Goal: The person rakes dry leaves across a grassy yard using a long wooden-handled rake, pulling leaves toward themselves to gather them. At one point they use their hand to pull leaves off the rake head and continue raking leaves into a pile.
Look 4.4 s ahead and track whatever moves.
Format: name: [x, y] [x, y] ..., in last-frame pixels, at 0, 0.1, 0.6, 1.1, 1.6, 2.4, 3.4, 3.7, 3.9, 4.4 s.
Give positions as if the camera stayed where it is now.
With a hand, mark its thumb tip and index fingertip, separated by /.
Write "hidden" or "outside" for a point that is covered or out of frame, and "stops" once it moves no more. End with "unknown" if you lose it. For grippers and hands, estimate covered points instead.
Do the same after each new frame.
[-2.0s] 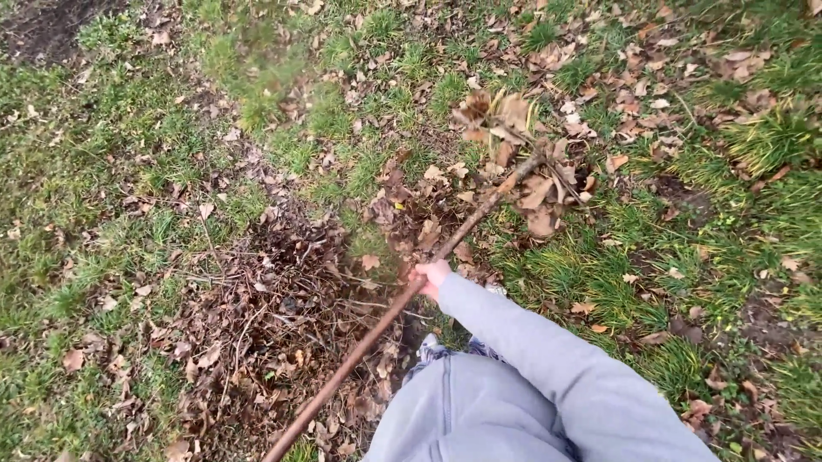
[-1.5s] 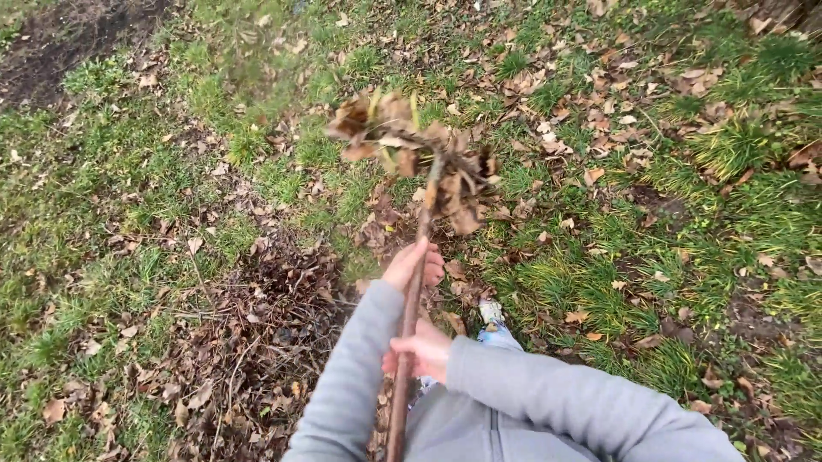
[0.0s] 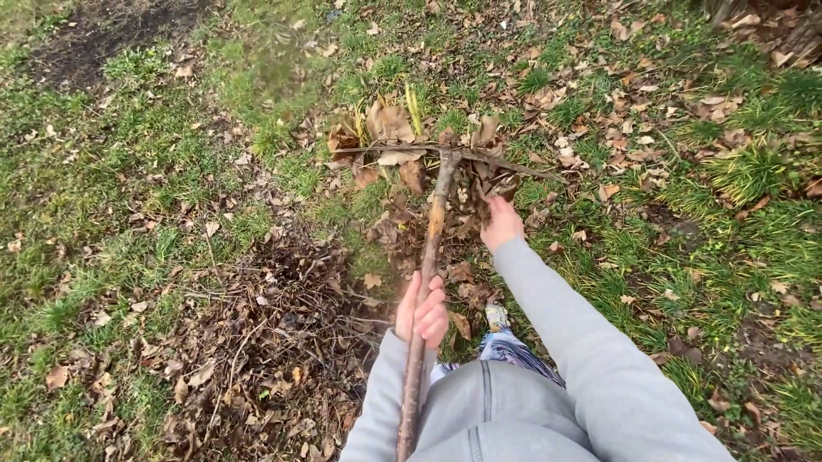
long wooden-handled rake: [419, 327] [420, 328] [428, 332] [433, 336] [435, 336] [428, 338] [441, 347] [445, 354] [443, 353] [433, 343]
small clump of dry leaves: [392, 141] [392, 143] [400, 129] [406, 128] [409, 140] [396, 134] [375, 121] [383, 112] [394, 127] hidden
left hand: [417, 275]/[431, 284] [416, 274]/[429, 283] [427, 277]/[442, 287] [434, 277]/[450, 288] [434, 279]/[450, 289] [429, 279]/[443, 291] [447, 289]/[461, 308] [454, 293]/[467, 316] [452, 290]/[465, 313] [438, 286]/[453, 305]
right hand: [484, 223]/[488, 198] [488, 216]/[491, 191] [465, 219]/[466, 193] [420, 166]/[407, 149] [441, 177]/[425, 158] [423, 201]/[408, 162] [407, 180]/[370, 151] [413, 169]/[375, 140] [422, 180]/[392, 146] [426, 223]/[420, 186]

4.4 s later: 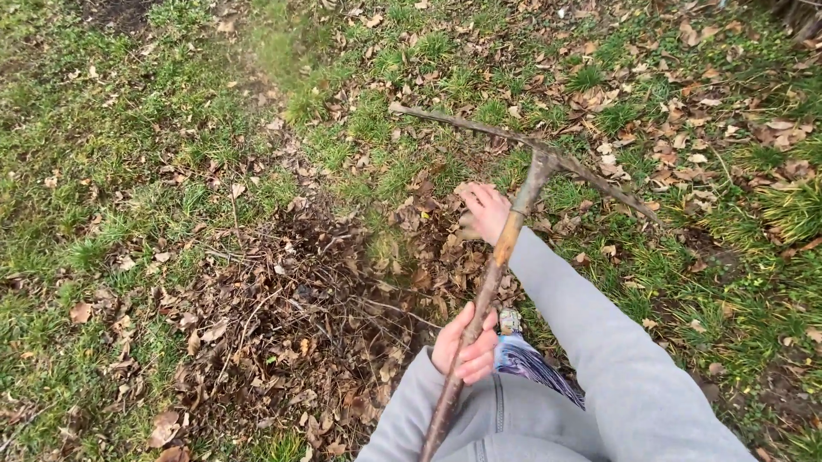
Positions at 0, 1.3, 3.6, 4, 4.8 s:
long wooden-handled rake: [460, 366] [600, 238] [739, 273] [815, 238] [743, 260]
left hand: [472, 306]/[487, 329] [633, 207]/[606, 221] [571, 294]/[565, 280] [726, 275]/[709, 267] [643, 292]/[635, 287]
right hand: [461, 228]/[461, 189] [589, 238]/[573, 229] [714, 260]/[721, 270] [790, 228]/[817, 242] [698, 258]/[702, 267]

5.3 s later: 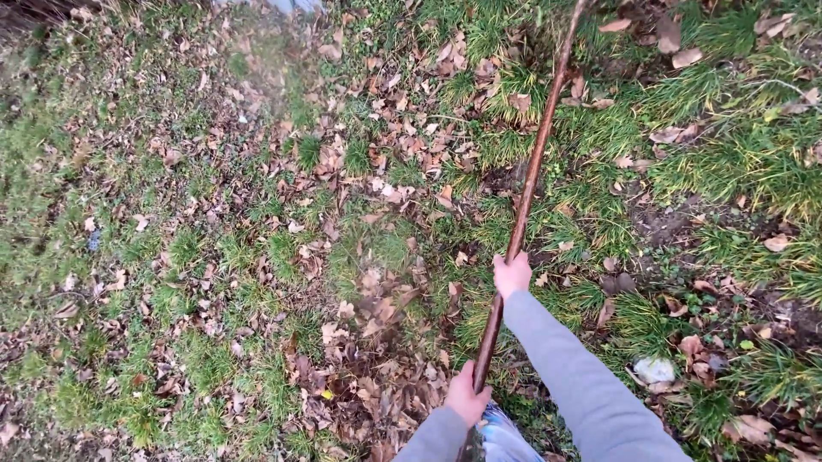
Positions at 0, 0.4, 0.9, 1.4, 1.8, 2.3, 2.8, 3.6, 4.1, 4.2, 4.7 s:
long wooden-handled rake: [516, 241] [506, 229] [494, 260] [503, 281] [485, 362] outside outside outside outside outside outside
left hand: [488, 390]/[483, 379] [493, 373]/[481, 352] [477, 406]/[474, 378] [486, 447]/[479, 422] outside outside outside outside outside outside outside
right hand: [499, 258]/[507, 262] [488, 244]/[497, 247] [481, 277]/[492, 273] [495, 299]/[504, 288] [474, 382]/[490, 366] outside outside outside outside outside outside

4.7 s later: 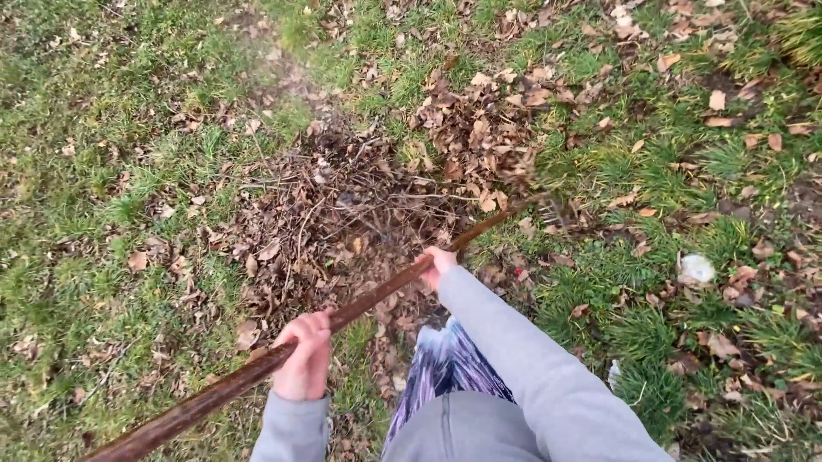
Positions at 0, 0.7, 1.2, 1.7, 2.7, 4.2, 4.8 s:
long wooden-handled rake: [411, 273] [417, 323] [473, 298] [426, 336] [282, 363] [165, 300] [148, 296]
left hand: [325, 329]/[311, 351] [318, 413]/[306, 444] [382, 332]/[378, 337] [368, 378]/[361, 394] [191, 391]/[180, 400] [57, 298]/[41, 303] [47, 292]/[35, 298]
right hand: [425, 250]/[428, 251] [421, 295]/[426, 289] [501, 263]/[501, 268] [455, 298]/[459, 302] [344, 334]/[348, 332] [248, 293]/[260, 295] [227, 288]/[239, 289]

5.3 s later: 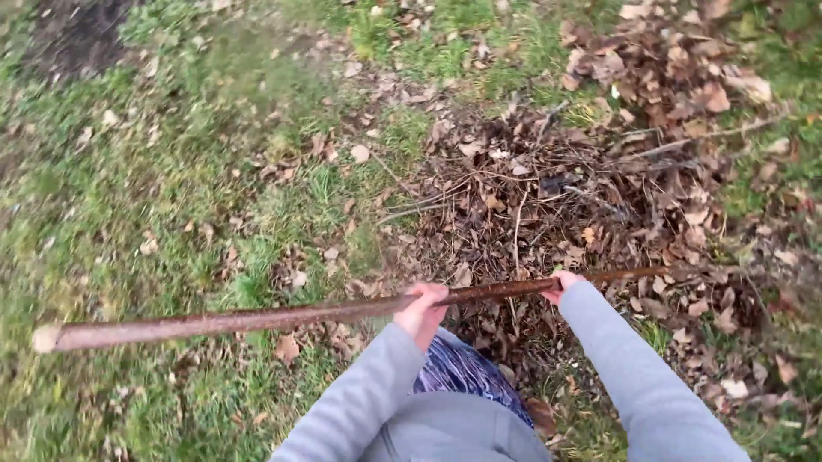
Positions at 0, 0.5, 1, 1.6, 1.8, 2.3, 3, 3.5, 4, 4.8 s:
long wooden-handled rake: [507, 289] [490, 244] [404, 193] [247, 81] [186, 52] [175, 78] [400, 150] [449, 184] [387, 135] outside
pile of dry leaves and twigs: [565, 205] [565, 205] [565, 205] [394, 106] [363, 82] [350, 85] [523, 144] [523, 144] [523, 144] outside
left hand: [448, 287]/[431, 298] [416, 228]/[401, 233] [308, 163]/[291, 165] [64, 53]/[38, 55] outside outside [322, 78]/[310, 75] [402, 119]/[388, 120] [330, 50]/[316, 48] outside
right hand: [548, 272]/[558, 273] [529, 244]/[540, 247] [446, 197]/[457, 206] [296, 85]/[303, 88] [225, 49]/[247, 58] [192, 69]/[212, 76] [441, 171]/[450, 180] [485, 209]/[489, 225] [427, 178]/[432, 192] [355, 38]/[366, 52]

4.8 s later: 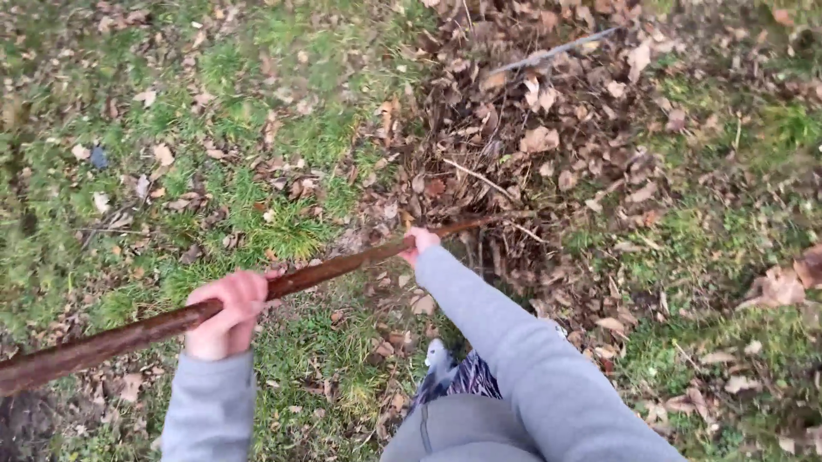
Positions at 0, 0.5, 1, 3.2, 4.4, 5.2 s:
long wooden-handled rake: [385, 252] [248, 258] [307, 273] [516, 247] [278, 196] [177, 258]
pile of dry leaves and twigs: [507, 148] [466, 154] [500, 155] [506, 111] [382, 46] [303, 67]
left hand: [264, 303]/[241, 319] [34, 449]/outside [86, 432]/[76, 452] [445, 239]/[436, 245] [122, 246]/[87, 256] outside
right hand: [402, 232]/[414, 229] [262, 232]/[277, 226] [325, 242]/[328, 238] [534, 252]/[530, 253] [303, 194]/[309, 187] [193, 236]/[204, 232]

